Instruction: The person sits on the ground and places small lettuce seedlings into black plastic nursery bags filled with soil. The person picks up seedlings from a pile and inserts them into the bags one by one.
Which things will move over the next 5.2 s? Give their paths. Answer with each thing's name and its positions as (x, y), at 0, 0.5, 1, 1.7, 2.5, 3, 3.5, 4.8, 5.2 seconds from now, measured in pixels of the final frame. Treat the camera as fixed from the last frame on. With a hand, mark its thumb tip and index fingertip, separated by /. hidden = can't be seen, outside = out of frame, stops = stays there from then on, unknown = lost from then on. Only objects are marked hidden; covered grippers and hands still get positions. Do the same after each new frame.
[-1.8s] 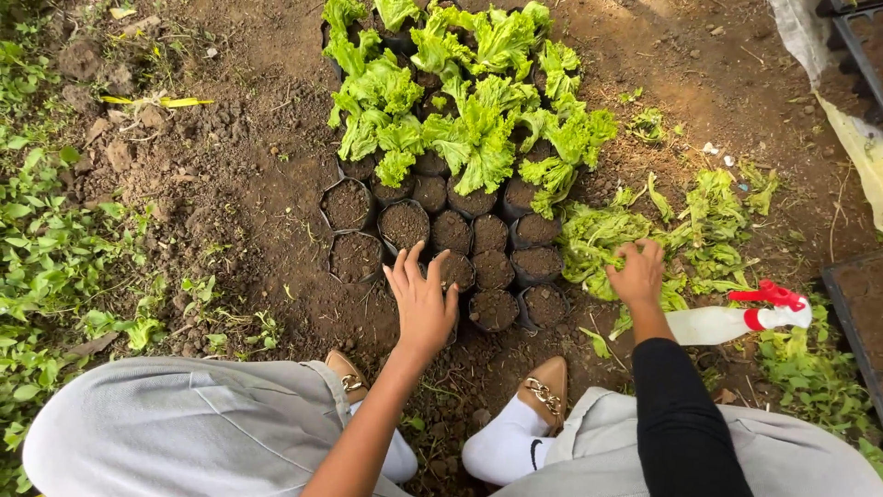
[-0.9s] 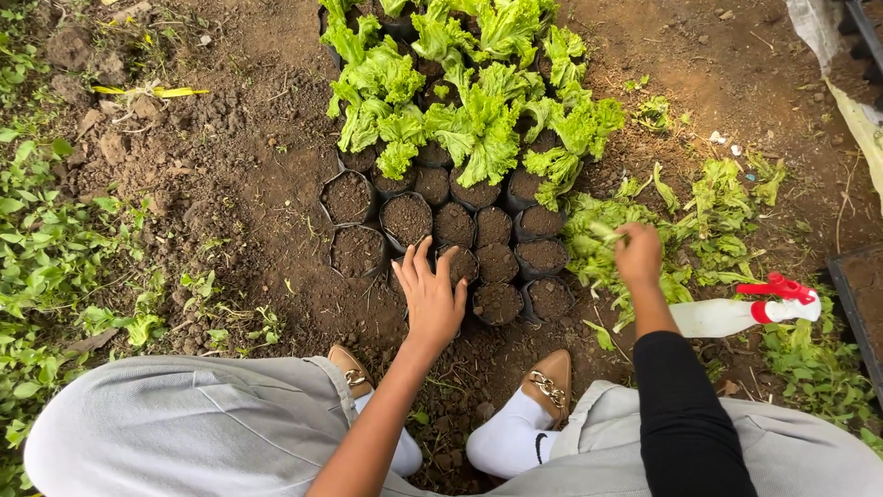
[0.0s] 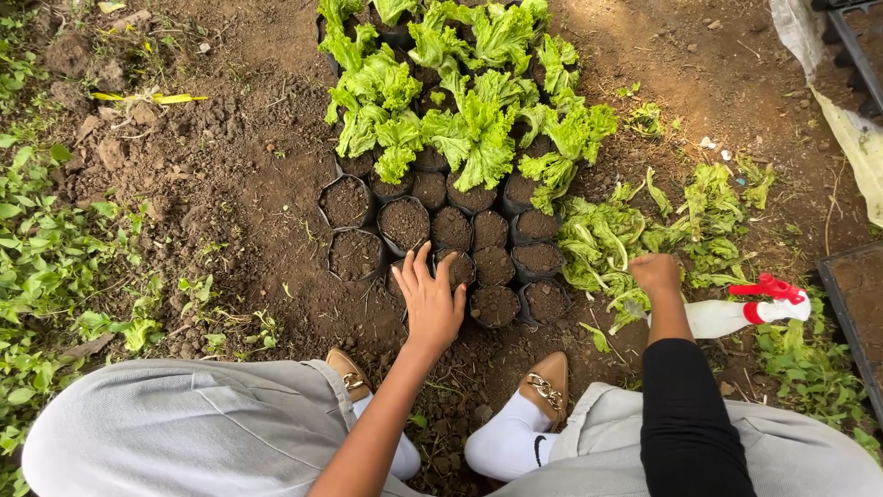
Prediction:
small narrow lettuce seedling: (628, 302) (622, 303) (632, 245) (408, 249) (392, 258) (385, 180) (360, 168) (336, 180) (334, 180)
left hand: (462, 287)/(453, 258) (460, 286)/(451, 258) (456, 287)/(445, 258) (414, 248)/(421, 244) (374, 241)/(379, 247) (344, 224)/(346, 206) (342, 219)/(344, 211) (343, 216)/(333, 204) (345, 218)/(342, 211)
right hand: (633, 265)/(631, 262) (603, 268)/(603, 263) (613, 267)/(619, 254) (452, 274)/(452, 262) (408, 277)/(401, 281) (366, 199)/(369, 200) (357, 187)/(360, 187) (346, 211)/(352, 188) (352, 212)/(349, 190)

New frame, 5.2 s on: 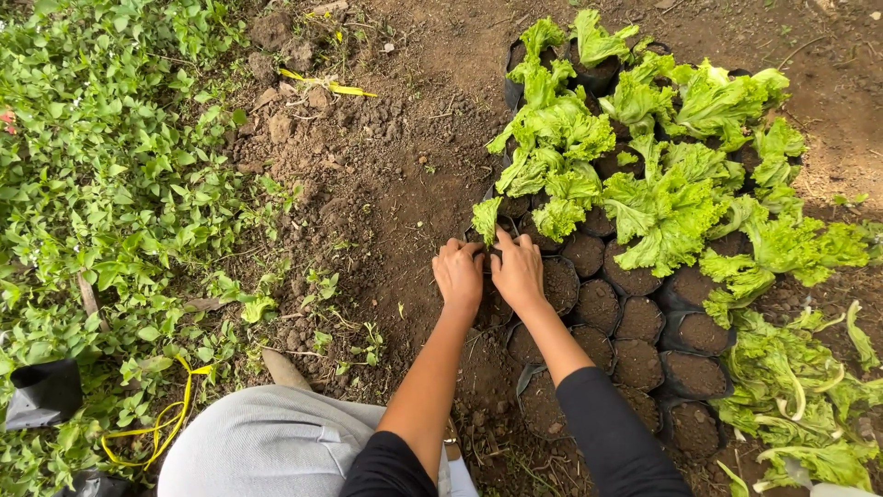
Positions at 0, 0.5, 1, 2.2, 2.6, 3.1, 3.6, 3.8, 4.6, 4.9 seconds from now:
ruffled green lettuce seedling: hidden hidden hidden (772, 385) (834, 430) (693, 471) (598, 339) (607, 335) (641, 258) (648, 240)
left hand: (481, 257)/(479, 249) (481, 257)/(478, 244) (482, 253)/(479, 241) (565, 344)/(544, 296) (573, 358)/(573, 310) (656, 427)/(645, 395) (581, 370)/(572, 354) (588, 362)/(580, 354) (575, 292)/(567, 265) (602, 263)/(575, 253)
right hand: (495, 257)/(497, 232) (503, 246)/(498, 229) (530, 258)/(519, 240) (760, 423)/(760, 416) (862, 409)/(857, 396) (670, 419)/(658, 411) (595, 396)/(594, 368) (602, 377)/(602, 362) (628, 281)/(627, 279) (638, 259)/(638, 256)

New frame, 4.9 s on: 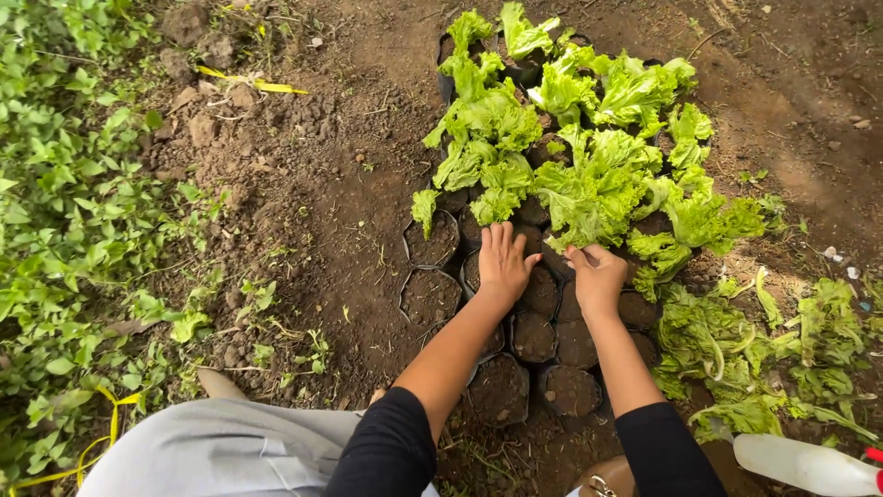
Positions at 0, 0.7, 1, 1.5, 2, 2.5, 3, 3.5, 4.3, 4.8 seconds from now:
ruffled green lettuce seedling: (579, 231) (505, 211) (511, 208) (509, 208) (501, 211) (497, 211) (499, 213) (498, 214) (508, 230) (504, 228)
left hand: (540, 256)/(515, 247) (535, 263)/(510, 251) (543, 262)/(514, 251) (546, 260)/(517, 246) (510, 251)/(504, 253) (507, 258)/(501, 259) (507, 257)/(502, 256) (510, 264)/(505, 258) (507, 260)/(496, 261) (505, 262)/(493, 266)
right hand: (571, 249)/(572, 247) (531, 238)/(534, 232) (540, 235)/(542, 231) (534, 234)/(535, 231) (527, 246)/(528, 235) (527, 259)/(526, 228) (542, 245)/(532, 228) (526, 247)/(527, 236) (536, 251)/(534, 238) (529, 258)/(534, 242)

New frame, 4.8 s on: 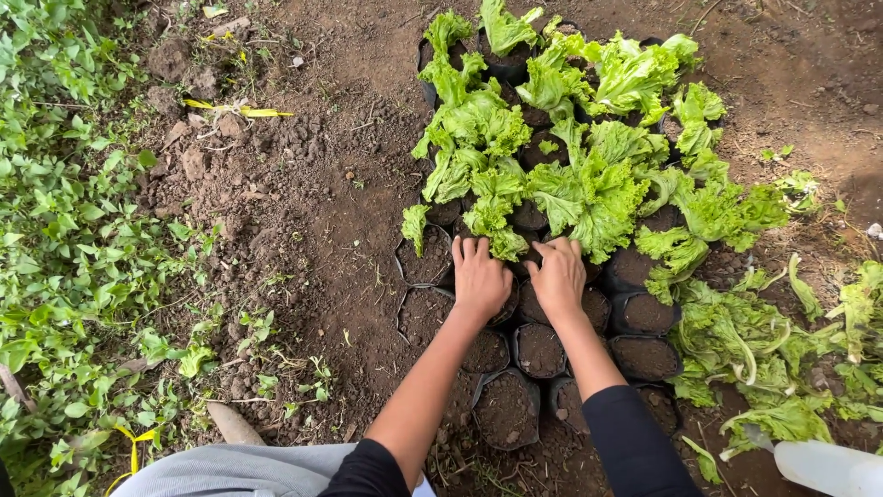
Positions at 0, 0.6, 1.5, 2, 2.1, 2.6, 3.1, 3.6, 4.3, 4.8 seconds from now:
leafy green lettuce seedling: hidden hidden (777, 420) (760, 427) (755, 425) (747, 433) (617, 407) (579, 335) (691, 252) (648, 266)
left hand: (504, 272)/(493, 276) (506, 273)/(496, 272) (511, 317)/(528, 302) (525, 423)/(538, 402) (525, 419)/(540, 398) (535, 420)/(547, 401) (588, 434)/(600, 434) (548, 373)/(560, 367) (572, 278)/(573, 265) (555, 240)/(550, 233)
right hand: (530, 266)/(535, 248) (522, 258)/(529, 248) (782, 365)/(781, 361) (770, 379)/(779, 400) (775, 395)/(786, 419) (760, 426)/(756, 413) (644, 405)/(634, 384) (620, 375)/(615, 365) (630, 263)/(666, 259) (617, 282)/(621, 264)

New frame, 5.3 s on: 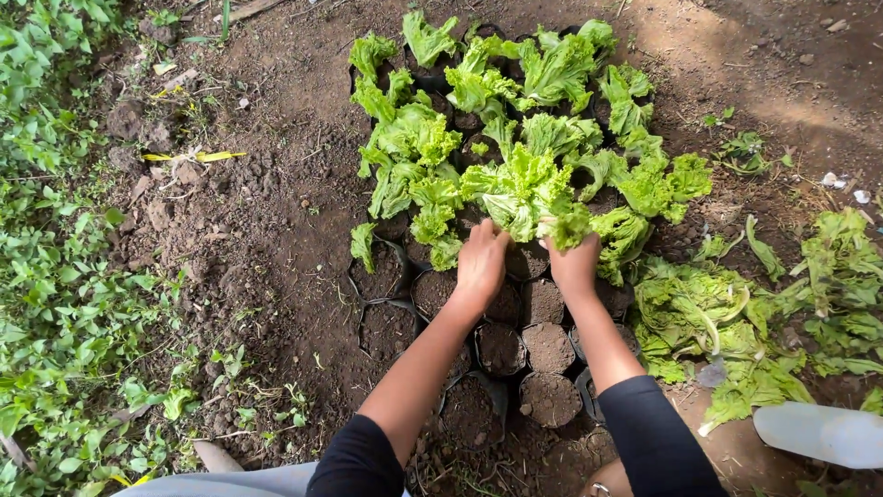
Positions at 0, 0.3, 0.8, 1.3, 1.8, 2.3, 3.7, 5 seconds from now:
leafy green lettuce seedling: (566, 224) (554, 228) (534, 239) (522, 242) (519, 240) stops
broad-leaf lettuce seedling with pale stem: hidden hidden hidden hidden hidden hidden (686, 319) (658, 356)
left hand: (502, 257)/(506, 259) (504, 256)/(505, 258) (499, 257)/(501, 259) (495, 256)/(498, 254) (508, 273)/(498, 260) (507, 267)/(501, 262) (506, 409)/(507, 378) (566, 431)/(566, 401)
right hand: (551, 240)/(563, 230) (550, 241)/(560, 235) (535, 255)/(543, 258) (533, 271)/(542, 258) (537, 269)/(544, 256) (528, 272)/(536, 264) (679, 352)/(707, 372) (665, 364)/(674, 345)

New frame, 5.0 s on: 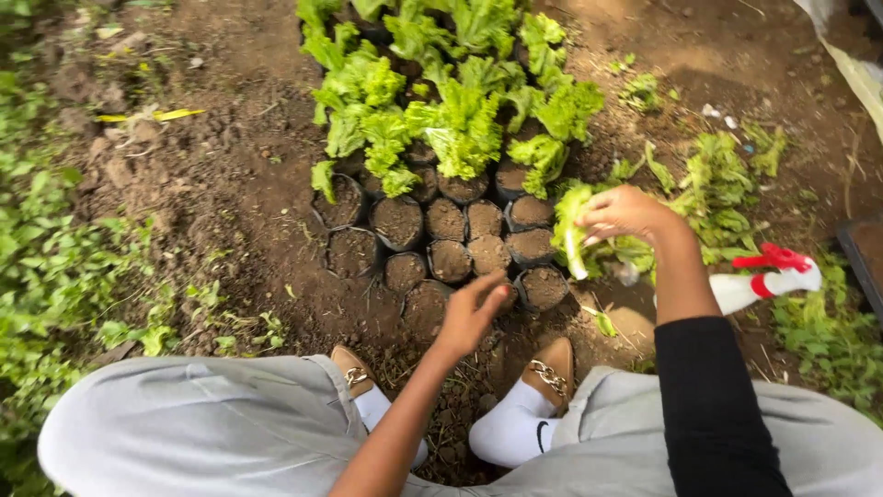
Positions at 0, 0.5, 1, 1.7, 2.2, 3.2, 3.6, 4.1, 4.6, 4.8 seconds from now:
broad-leaf lettuce seedling with pale stem: (573, 224) (421, 228) (498, 207) (583, 150) (588, 177) (551, 155) (540, 158) stops
left hand: (506, 287)/(506, 271) (430, 260)/(437, 266) (477, 242)/(488, 250) (546, 200)/(543, 190) (508, 189)/(507, 181) (508, 191)/(516, 186) (505, 196)/(511, 193) (502, 194)/(508, 184) (514, 191)/(516, 190) (513, 190)/(514, 192)
right hand: (575, 224)/(585, 217) (478, 263)/(474, 253) (465, 232)/(481, 233) (558, 160)/(560, 172) (571, 177)/(575, 188) (539, 171)/(548, 192) (527, 180)/(534, 198) (532, 168)/(537, 187) (541, 179)/(545, 185) (537, 179)/(543, 185)

